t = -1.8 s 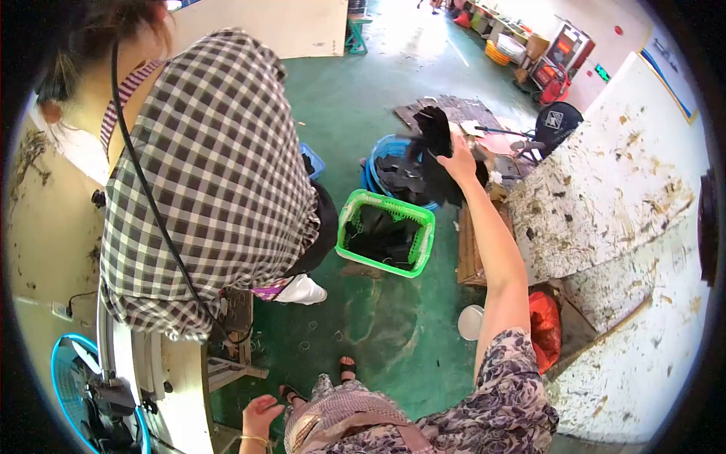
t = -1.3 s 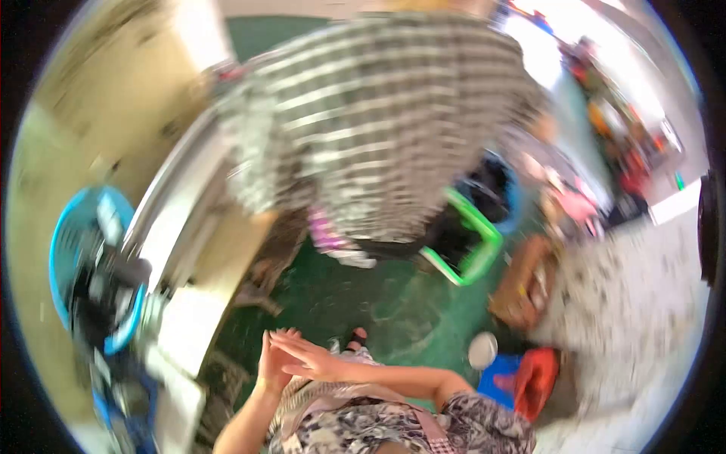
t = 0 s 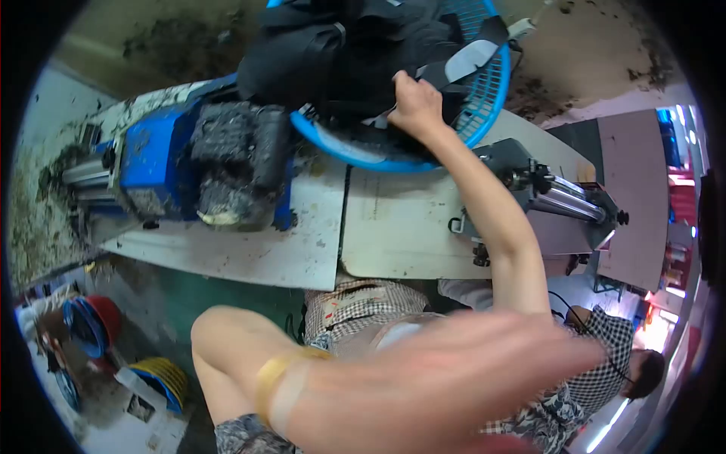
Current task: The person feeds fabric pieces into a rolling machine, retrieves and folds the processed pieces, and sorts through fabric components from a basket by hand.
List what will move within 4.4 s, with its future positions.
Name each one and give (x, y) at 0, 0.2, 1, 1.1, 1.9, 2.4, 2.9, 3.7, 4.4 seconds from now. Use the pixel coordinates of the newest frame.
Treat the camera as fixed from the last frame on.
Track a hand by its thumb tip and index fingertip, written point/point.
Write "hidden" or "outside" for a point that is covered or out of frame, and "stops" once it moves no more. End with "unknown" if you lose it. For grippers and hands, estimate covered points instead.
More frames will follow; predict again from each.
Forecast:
stack of black fabric pieces with white print: (380, 57) (399, 85) (414, 281) (412, 289) (427, 348) (414, 332) (409, 247) (418, 244) (418, 244)
thin pale rubber band: hidden hidden (447, 281) (443, 289) (428, 330) (421, 290) (427, 279) (436, 262) (475, 258)
left hand: (507, 425)/(578, 354) (348, 234)/(342, 196) (436, 305)/(433, 286) (435, 310)/(430, 293) (435, 380)/(424, 353) (430, 353)/(413, 332) (402, 234)/(413, 210) (432, 262)/(439, 258) (479, 293)/(503, 229)
right hand: (393, 108)/(400, 83) (413, 148)/(438, 100) (454, 290)/(468, 287) (453, 298)/(464, 296) (486, 302)/(476, 292) (449, 351)/(457, 295) (432, 261)/(447, 238) (435, 276)/(425, 262) (416, 261)/(407, 252)

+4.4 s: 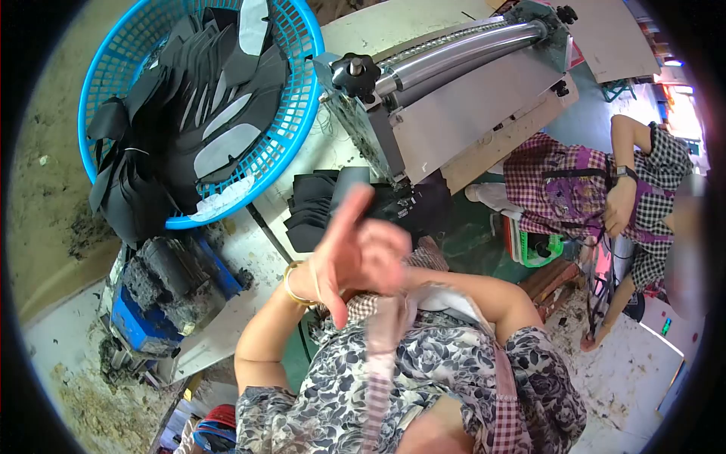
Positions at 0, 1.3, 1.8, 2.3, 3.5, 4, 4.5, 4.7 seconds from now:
black fabric piece: hidden (465, 99) (400, 49) (324, 9) hidden hidden hidden hidden
black fabric piece: hidden hidden hidden hidden hidden (451, 104) (406, 42) (379, 14)
left hand: (339, 325)/(367, 188) (418, 54)/(415, 57) unknown
right hand: (330, 267)/(324, 257) (479, 95)/(483, 96) unknown

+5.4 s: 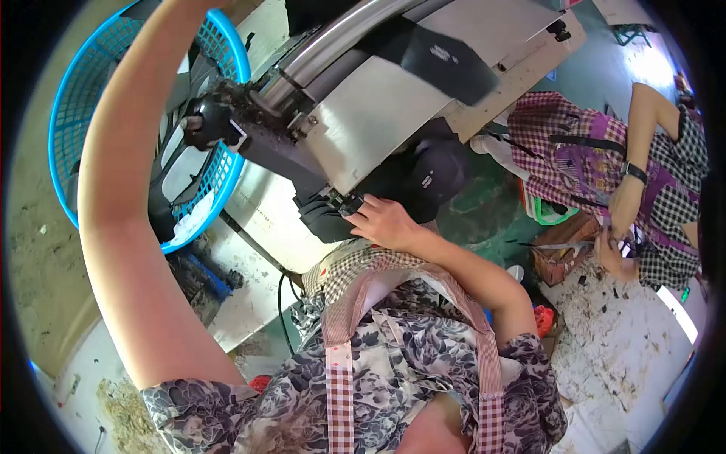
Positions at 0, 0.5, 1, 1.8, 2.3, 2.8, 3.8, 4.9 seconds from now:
black fabric piece: (299, 73) outside hidden hidden hidden hidden hidden hidden
black fabric piece: hidden (365, 256) (425, 91) hidden hidden hidden hidden hidden
black fabric piece: hidden hidden hidden (404, 85) (312, 18) outside hidden hidden
black fabric piece: hidden hidden hidden hidden hidden (354, 229) outside hidden
black fabric piece: hidden hidden hidden hidden hidden hidden (356, 239) outside

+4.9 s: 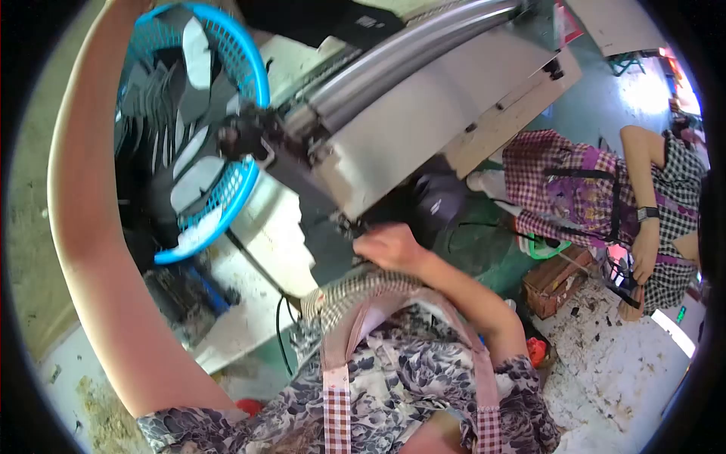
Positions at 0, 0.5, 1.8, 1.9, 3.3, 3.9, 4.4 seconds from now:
black fabric piece: hidden hidden (444, 152) (433, 139) hidden hidden hidden
black fabric piece: hidden hidden hidden hidden (402, 86) (315, 10) hidden
black fabric piece: hidden hidden hidden hidden hidden (432, 168) (398, 95)
left hand: outside (354, 56)/(351, 49) (340, 32)/(344, 38) (359, 42)/(360, 46) outside outside outside
right hand: (371, 253)/(371, 248) (453, 114)/(458, 102) (471, 141)/(472, 135) (451, 116)/(456, 108) (369, 235)/(371, 225) (457, 168)/(459, 159) (371, 229)/(371, 222)

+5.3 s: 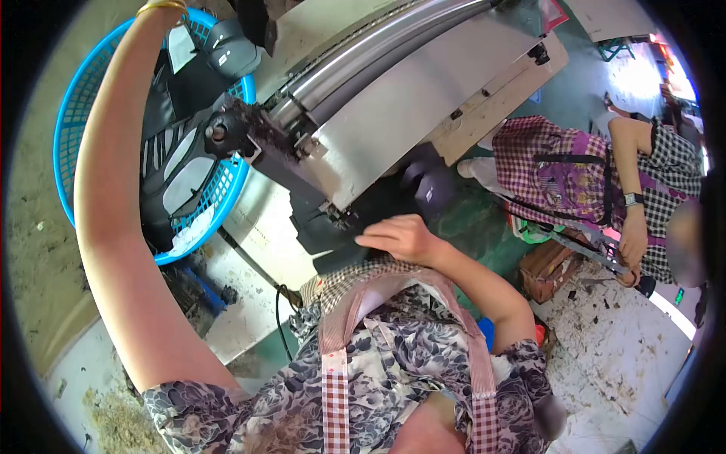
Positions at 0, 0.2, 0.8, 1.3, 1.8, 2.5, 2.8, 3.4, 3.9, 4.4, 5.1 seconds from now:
black fabric piece: (255, 23) (280, 6) hidden hidden hidden hidden hidden hidden hidden hidden hidden
black fabric piece: (352, 257) (409, 179) (387, 81) (311, 24) outside (298, 43) (316, 54) outside (198, 70) hidden hidden
black fabric piece: hidden hidden (431, 170) (391, 117) (322, 33) hidden hidden hidden hidden hidden hidden
black fabric piece: hidden hidden hidden hidden hidden hidden hidden hidden hidden (436, 132) (305, 7)
left hand: outside outside (304, 2)/outside (326, 57)/(321, 57) outside (295, 17)/(310, 13) (296, 31)/(298, 22) outside (160, 60)/(160, 37) (351, 36)/(352, 35) outside
right hand: (381, 236)/(368, 232) (439, 180)/(443, 174) (465, 158)/(467, 150) (445, 131)/(449, 121) (363, 233)/(367, 224) (360, 241)/(356, 211) (363, 240)/(358, 223) (364, 234)/(357, 209) (358, 226)/(352, 216) (440, 125)/(449, 109) (358, 230)/(355, 227)

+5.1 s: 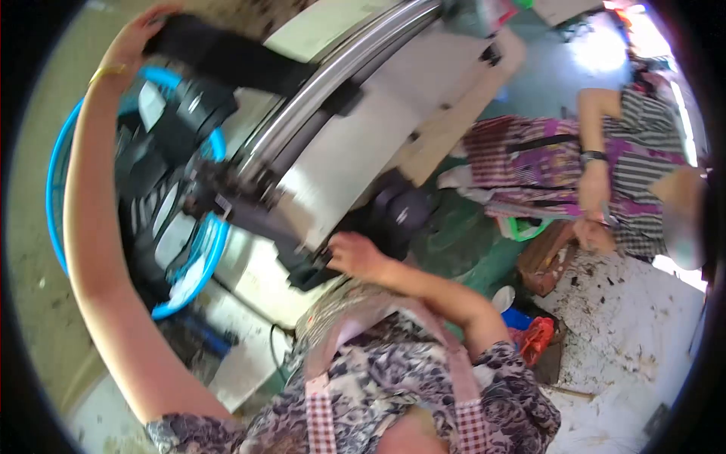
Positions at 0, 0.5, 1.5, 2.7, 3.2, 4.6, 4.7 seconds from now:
black fabric piece: (250, 62) (254, 46) hidden hidden hidden hidden hidden
black fabric piece: hidden (368, 212) (276, 80) (268, 87) (263, 88) (237, 74) (255, 79)
black fabric piece: hidden hidden (388, 171) (383, 189) (388, 183) (387, 191) (385, 194)
left hand: (161, 20)/(174, 8) (252, 43)/(262, 37) (294, 93)/(297, 94) (284, 107)/(286, 104) (279, 98)/(281, 97) (216, 65)/(219, 61) (246, 81)/(252, 79)
right hand: (335, 261)/(332, 259) (402, 206)/(401, 195) (416, 160)/(419, 148) (409, 178)/(408, 169) (412, 172)/(418, 164) (413, 189)/(415, 175) (410, 187)/(411, 175)

